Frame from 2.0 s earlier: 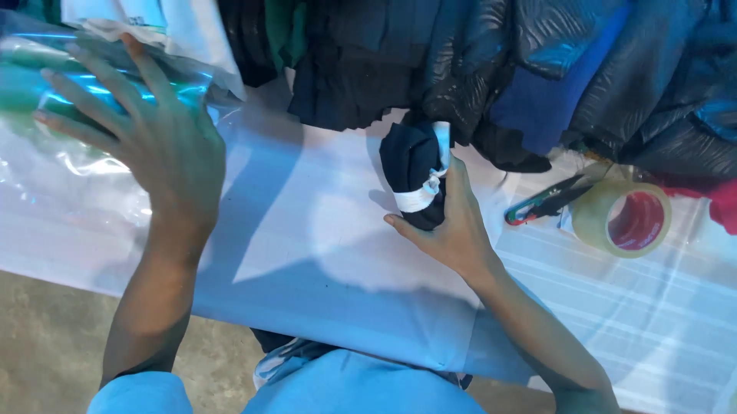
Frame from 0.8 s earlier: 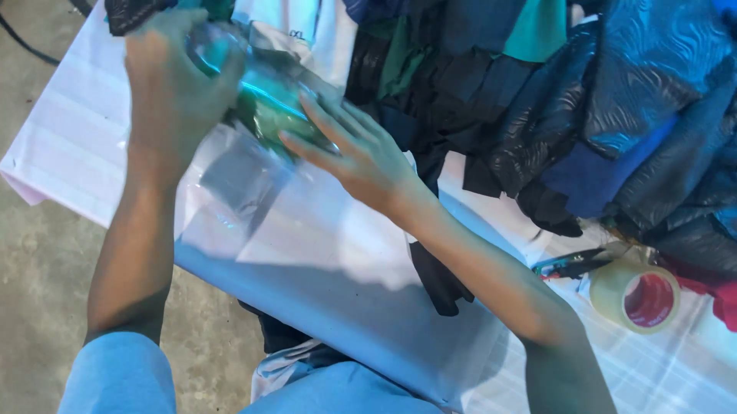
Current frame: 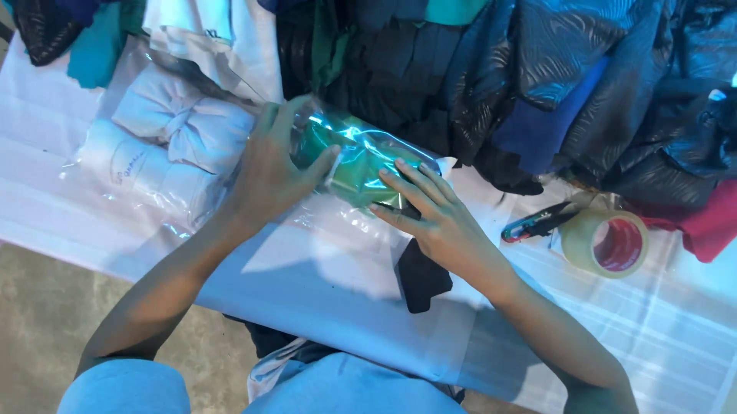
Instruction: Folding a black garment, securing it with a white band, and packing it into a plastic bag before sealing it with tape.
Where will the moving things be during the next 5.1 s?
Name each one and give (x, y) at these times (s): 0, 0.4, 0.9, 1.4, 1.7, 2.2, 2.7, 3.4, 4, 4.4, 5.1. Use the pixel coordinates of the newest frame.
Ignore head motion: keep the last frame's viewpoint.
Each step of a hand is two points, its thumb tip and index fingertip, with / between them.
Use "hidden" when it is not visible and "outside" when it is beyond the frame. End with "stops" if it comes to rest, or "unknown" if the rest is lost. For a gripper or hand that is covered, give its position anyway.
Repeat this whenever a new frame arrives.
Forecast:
black garment tied with white band: (421, 267) (421, 267) (421, 267) (421, 267) (421, 267) (421, 267) (421, 267) (421, 267) (437, 224) (586, 163) (450, 162)
clear plastic bag with green garment: (357, 163) (357, 170) (389, 116) (392, 98) (414, 98) (405, 132) (377, 212) (382, 203) (379, 202) (403, 194) (403, 194)
left hand: (336, 151)/(312, 98) (276, 135)/(316, 108) (337, 55)/(336, 30) (336, 57)/(329, 47) (374, 137)/(287, 44) (301, 189)/(334, 128) (343, 178)/(355, 141) (307, 157)/(326, 131) (324, 171)/(339, 127) (415, 156)/(431, 123) (409, 157)/(417, 100)
right hand: (402, 210)/(368, 210) (417, 210)/(405, 193) (483, 87)/(496, 65) (490, 86)/(485, 74) (506, 91)/(514, 89) (529, 113)/(553, 95) (484, 198)/(486, 191) (518, 173)/(510, 169) (438, 213)/(451, 212) (614, 189)/(628, 182) (446, 225)/(464, 176)

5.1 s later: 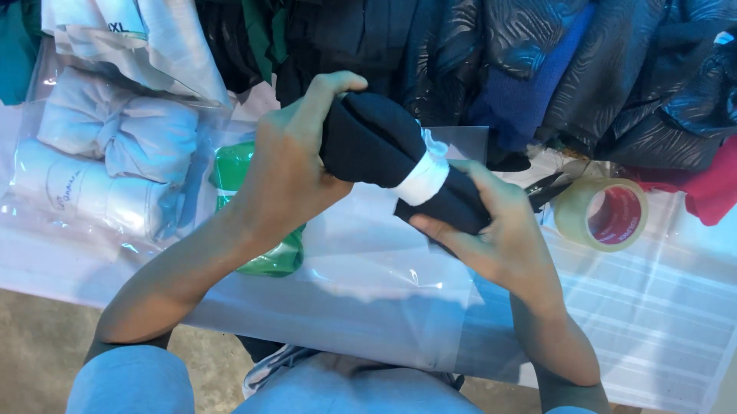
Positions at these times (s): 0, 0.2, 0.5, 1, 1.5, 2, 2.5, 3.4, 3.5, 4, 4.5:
black garment tied with white band: (405, 161) (420, 144) (400, 143) (396, 160) (400, 162) (428, 201) (492, 200) (481, 170) (502, 169) (553, 179) (531, 206)
clear plastic bag with green garment: (340, 213) (340, 213) (340, 213) (340, 213) (340, 213) (340, 213) (340, 213) (340, 213) (340, 213) (345, 200) (355, 203)
left hand: (369, 151)/(364, 87) (394, 168)/(372, 62) (316, 133)/(367, 103) (330, 114)/(372, 92) (416, 233)/(385, 130) (428, 262)/(418, 159) (427, 265)/(401, 113) (441, 250)/(414, 127) (443, 254)/(431, 138) (447, 192)/(472, 191) (464, 204)/(471, 193)
right hand: (417, 224)/(434, 165) (437, 193)/(470, 146) (405, 209)/(446, 151) (381, 258)/(427, 174) (449, 295)/(555, 144) (456, 262)/(469, 165) (489, 259)/(495, 240) (485, 203)/(505, 146) (515, 193)/(553, 151) (538, 160)/(556, 184) (519, 191)/(484, 177)

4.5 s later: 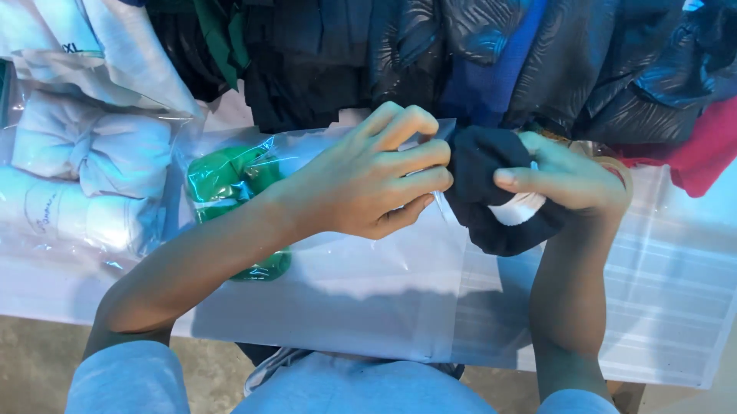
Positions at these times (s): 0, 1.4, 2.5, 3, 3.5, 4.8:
black garment tied with white band: (501, 190) (464, 216) (338, 216) (325, 214) (301, 214) (319, 216)
clear plastic bag with green garment: (317, 201) (322, 206) (328, 211) (325, 210) (326, 213) (329, 208)
left hand: (436, 193)/(442, 181) (462, 193)/(450, 191) (307, 239)/(300, 145) (247, 276)/(235, 164) (290, 273)/(261, 177) (344, 256)/(333, 174)
right hand: (494, 175)/(463, 163) (438, 201)/(449, 205) (342, 219)/(348, 203) (382, 274)/(354, 220) (322, 276)/(299, 221) (333, 270)/(330, 178)

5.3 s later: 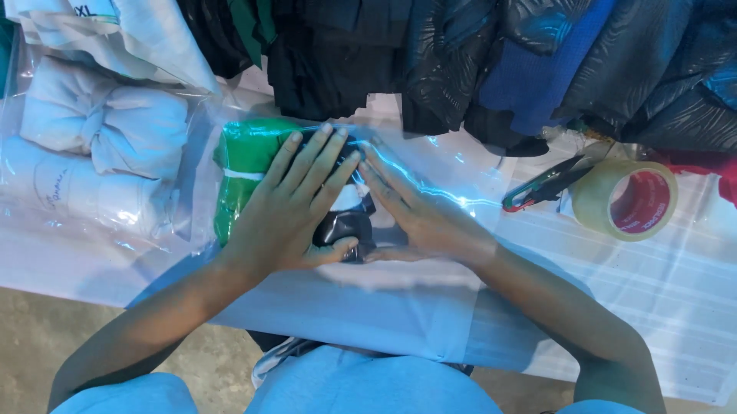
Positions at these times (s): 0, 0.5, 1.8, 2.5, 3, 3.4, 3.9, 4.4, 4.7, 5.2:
black garment tied with white band: (346, 205) (334, 182) (367, 227) (387, 227) (387, 227) (387, 227) (387, 227) (397, 234) (404, 231) (375, 225)
clear plastic bag with green garment: (351, 195) (356, 183) (355, 230) (365, 222) (367, 223) (375, 224) (378, 228) (381, 228) (383, 228) (377, 222)
left hand: (363, 239)/(358, 154) (280, 172)/(285, 95) (309, 184)/(318, 145) (314, 194)/(324, 153) (315, 191)/(323, 150) (314, 192)/(321, 152) (316, 193)/(324, 155) stops
right hand: (358, 261)/(359, 163) (483, 184)/(463, 180) (347, 232)/(358, 152) (538, 201)/(533, 202) (467, 252)/(474, 243) (521, 245)/(506, 252) (438, 256)/(430, 212) (405, 253)/(402, 217) (407, 258)/(411, 202) (379, 248)/(379, 192)

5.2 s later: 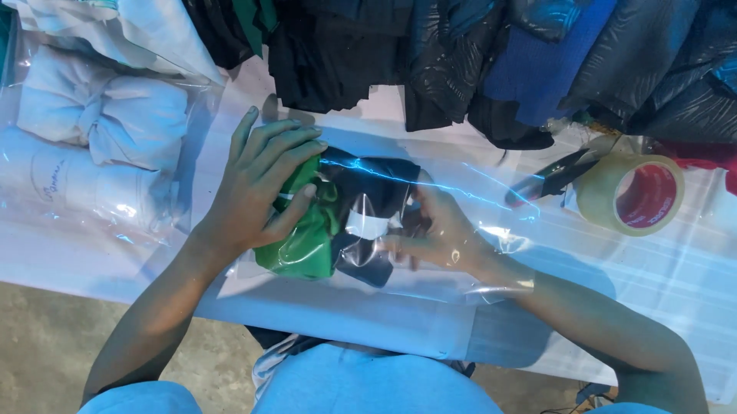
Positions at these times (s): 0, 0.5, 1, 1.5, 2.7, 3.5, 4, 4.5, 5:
black garment tied with white band: (373, 219) (365, 211) (360, 205) (360, 205) (382, 194) (395, 213) (389, 193) stops
clear plastic bag with green garment: (375, 216) (372, 211) (366, 210) (363, 208) (426, 147) (410, 148) (399, 148) (398, 154) (395, 168)
left hand: (314, 185)/(324, 149) (350, 258)/(349, 155) (375, 260)/(389, 189) (375, 262)/(387, 185) (366, 80)/(361, 94) (334, 144)/(303, 80) (337, 114)/(332, 97) (357, 150)/(346, 98) (355, 153)/(352, 118)
right hand: (378, 243)/(378, 186) (369, 235)/(394, 178) (425, 243)/(420, 210) (557, 219)/(563, 210) (472, 199)/(479, 200) (513, 162)/(490, 171) (466, 161)/(469, 137) (456, 156)/(460, 132) (460, 162)/(463, 143)

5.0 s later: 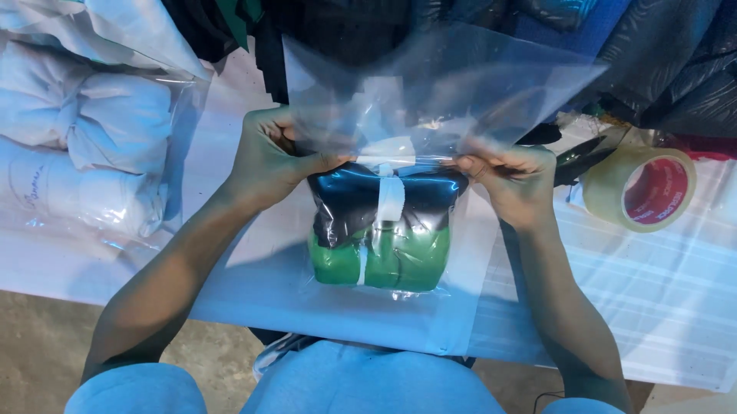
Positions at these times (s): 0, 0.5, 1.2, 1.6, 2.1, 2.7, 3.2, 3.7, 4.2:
black garment tied with white band: (387, 198) (394, 194) (398, 188) (401, 198) (402, 204) (399, 209) (401, 206) (405, 177) (405, 151)
clear plastic bag with green garment: (394, 167) (391, 213) (395, 211) (398, 217) (398, 230) (398, 237) (398, 235) (401, 207) (402, 182)
left hand: (352, 154)/(348, 116) (330, 144)/(345, 159) (353, 167)/(326, 125) (352, 187)/(339, 137) (375, 205)/(392, 196) (390, 310)/(377, 165) (368, 233)/(346, 164) (351, 219)/(303, 126) (339, 173)/(306, 107)
right hand: (461, 159)/(465, 139) (472, 166)/(459, 151) (495, 188)/(474, 210) (456, 221)/(451, 156) (385, 257)/(402, 193) (389, 282)/(444, 170) (428, 231)/(495, 162) (449, 210)/(498, 150) (534, 177)/(539, 167)

